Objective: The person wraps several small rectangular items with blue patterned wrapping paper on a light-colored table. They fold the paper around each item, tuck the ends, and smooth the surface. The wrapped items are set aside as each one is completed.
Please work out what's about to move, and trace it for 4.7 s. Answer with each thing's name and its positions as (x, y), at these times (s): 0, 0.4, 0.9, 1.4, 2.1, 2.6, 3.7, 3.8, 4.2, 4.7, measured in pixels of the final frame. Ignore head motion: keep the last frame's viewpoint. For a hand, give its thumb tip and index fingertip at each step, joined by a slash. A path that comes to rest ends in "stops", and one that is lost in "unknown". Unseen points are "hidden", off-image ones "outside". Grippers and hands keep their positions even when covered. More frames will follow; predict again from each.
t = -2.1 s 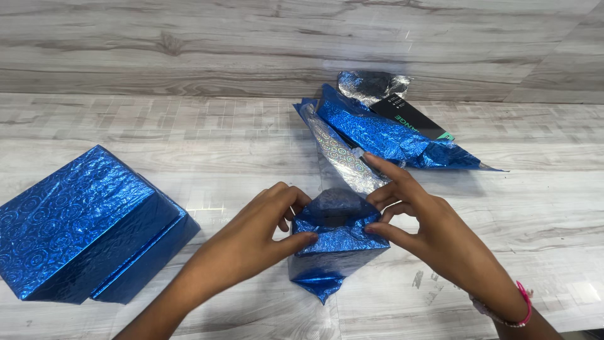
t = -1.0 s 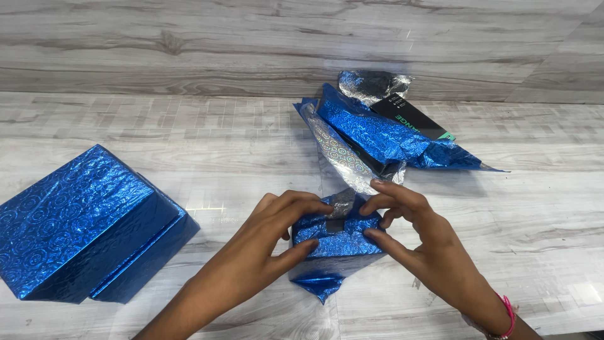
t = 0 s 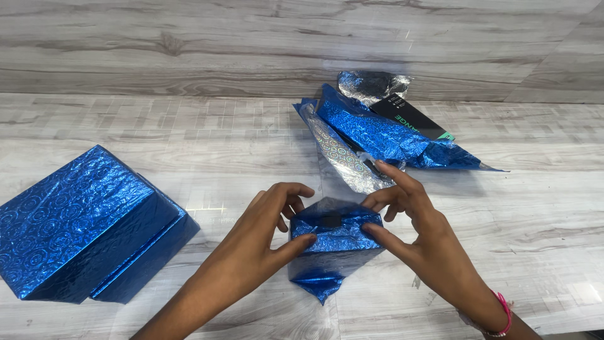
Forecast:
left hand: (316, 242)/(313, 191) (310, 242)/(315, 216) (305, 255)/(309, 236) (309, 254)/(310, 233) (281, 267)/(306, 233) (279, 265)/(297, 240) (313, 266)/(309, 239) (317, 271)/(307, 247) (316, 266)/(308, 247) (317, 267)/(314, 250)
right hand: (363, 234)/(380, 163) (368, 233)/(384, 163) (373, 235)/(387, 170) (363, 245)/(367, 173) (363, 249)/(351, 187) (362, 240)/(357, 193) (366, 258)/(374, 223) (368, 259)/(374, 227) (378, 269)/(366, 239) (369, 265)/(346, 246)

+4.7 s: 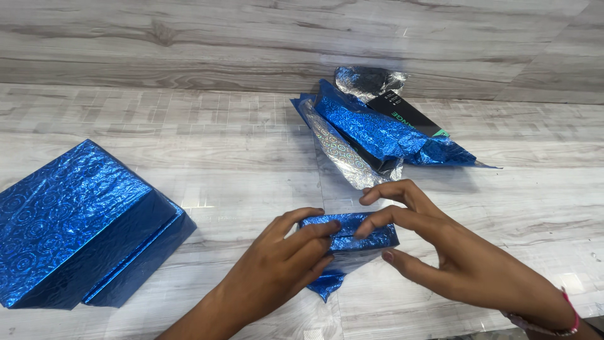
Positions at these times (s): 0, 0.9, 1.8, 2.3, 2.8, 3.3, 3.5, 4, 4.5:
small box in blue foil wrapping paper: (344, 246) (345, 244) (348, 244) (346, 247) (353, 255) (351, 260) (349, 257) (347, 248) (347, 250)
left hand: (329, 266)/(326, 249) (330, 272)/(354, 249) (337, 273)/(355, 256) (333, 276)/(352, 260) (330, 276)/(354, 265) (327, 273)/(350, 266) (328, 269)/(344, 268) (356, 259)/(362, 212) (300, 287)/(279, 232)
right hand: (385, 263)/(362, 244) (367, 241)/(354, 224) (352, 228)/(348, 212) (344, 221)/(348, 226) (348, 225)/(347, 226) (355, 217)/(343, 222) (393, 202)/(359, 201) (344, 274)/(342, 239) (385, 265)/(378, 226)

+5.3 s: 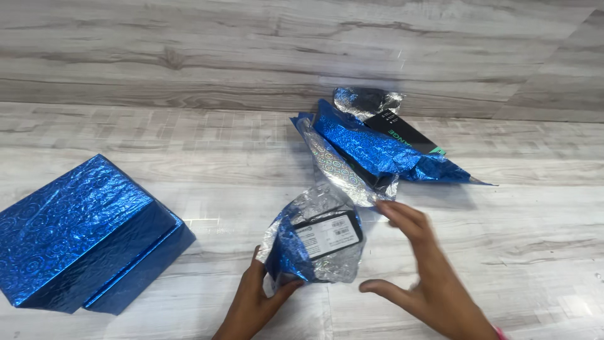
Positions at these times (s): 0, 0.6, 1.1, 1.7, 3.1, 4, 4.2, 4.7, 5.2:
small box in blue foil wrapping paper: (316, 244) (314, 244) (302, 253) (298, 258) (297, 252) (319, 244) (321, 245) (321, 245) (331, 247)
left hand: (302, 281)/(279, 240) (296, 262)/(272, 218) (290, 277)/(256, 221) (292, 279)/(256, 224) (296, 271)/(263, 254) (303, 277)/(278, 260) (303, 277)/(277, 260) (309, 280)/(286, 262) (326, 294)/(318, 273)
right hand: (360, 291)/(379, 204) (335, 250)/(343, 201) (301, 253)/(288, 223) (268, 245)/(265, 228) (282, 264)/(284, 235) (354, 254)/(364, 242) (358, 275)/(372, 243) (303, 309)/(325, 274) (341, 268)/(363, 273)

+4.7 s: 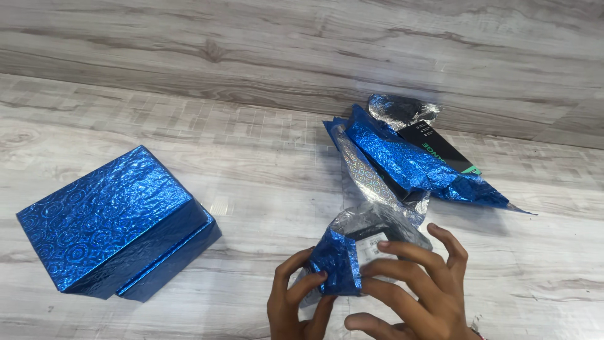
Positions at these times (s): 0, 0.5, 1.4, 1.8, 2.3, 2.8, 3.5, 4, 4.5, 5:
small box in blue foil wrapping paper: (361, 258) (370, 262) (372, 260) (374, 263) (372, 261) (375, 261) (375, 261) (374, 262) (375, 262) (376, 256)
left hand: (341, 290)/(323, 271) (356, 306)/(353, 285) (352, 306)/(358, 285) (356, 310)/(357, 287) (350, 306)/(344, 262) (363, 270)/(348, 240) (359, 249)/(355, 222) (346, 261)/(349, 195) (367, 239)/(372, 188) (352, 293)/(356, 273)
right hand: (343, 323)/(366, 290) (384, 286)/(407, 295) (374, 304)/(372, 287) (370, 313)/(362, 301) (354, 324)/(360, 289) (349, 323)/(359, 287) (346, 324)/(359, 274) (343, 329)/(358, 271) (342, 324)/(356, 273) (351, 324)/(366, 277)

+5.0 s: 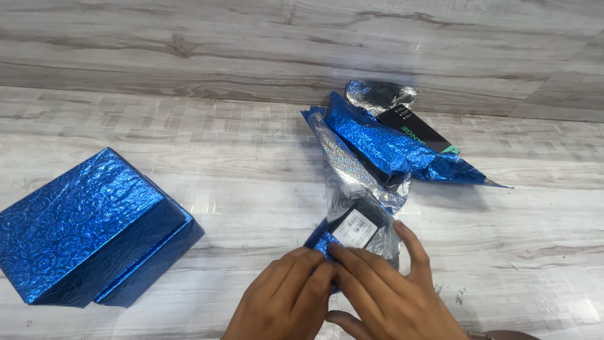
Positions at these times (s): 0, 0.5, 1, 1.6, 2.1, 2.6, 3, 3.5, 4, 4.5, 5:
left hand: (327, 285)/(328, 264) (338, 300)/(339, 272) (339, 295)/(346, 274) (337, 294)/(346, 270) (340, 292)/(345, 269) (344, 299)/(346, 263) (366, 320)/(339, 251) (362, 314)/(338, 255) (339, 284)/(340, 256) (342, 282)/(335, 262) (342, 286)/(337, 268)
right hand: (329, 316)/(342, 268) (378, 297)/(373, 260) (432, 256)/(441, 212) (383, 287)/(374, 217) (369, 324)/(353, 231) (361, 323)/(347, 239) (382, 316)/(344, 235) (387, 285)/(354, 227) (370, 266)/(363, 252) (353, 265)/(352, 249) (340, 258)/(336, 227)

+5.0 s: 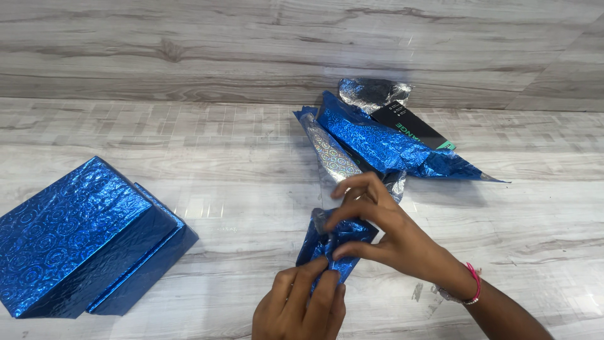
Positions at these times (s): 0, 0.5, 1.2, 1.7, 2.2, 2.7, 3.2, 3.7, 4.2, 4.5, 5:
small box in blue foil wrapping paper: (334, 249) (331, 249) (330, 251) (329, 247) (328, 250) (328, 257) (328, 258) (333, 266) (335, 275) (337, 278) (337, 280)
left hand: (339, 288)/(332, 270) (334, 291)/(332, 272) (337, 285)/(330, 287) (336, 286)/(333, 285) (345, 278)/(327, 279) (317, 258)/(300, 211) (309, 248)/(302, 238) (298, 262)/(312, 238) (298, 292)/(312, 264) (323, 296)/(310, 280) (322, 289)/(314, 275)
right hand: (334, 261)/(329, 229) (324, 256)/(302, 174) (314, 238)/(313, 229) (333, 242)/(310, 212) (335, 244)/(326, 225) (340, 242)/(337, 225) (341, 235)/(336, 227) (352, 244)/(341, 234) (367, 271)/(354, 255) (371, 274)/(367, 264) (360, 279)/(353, 255)

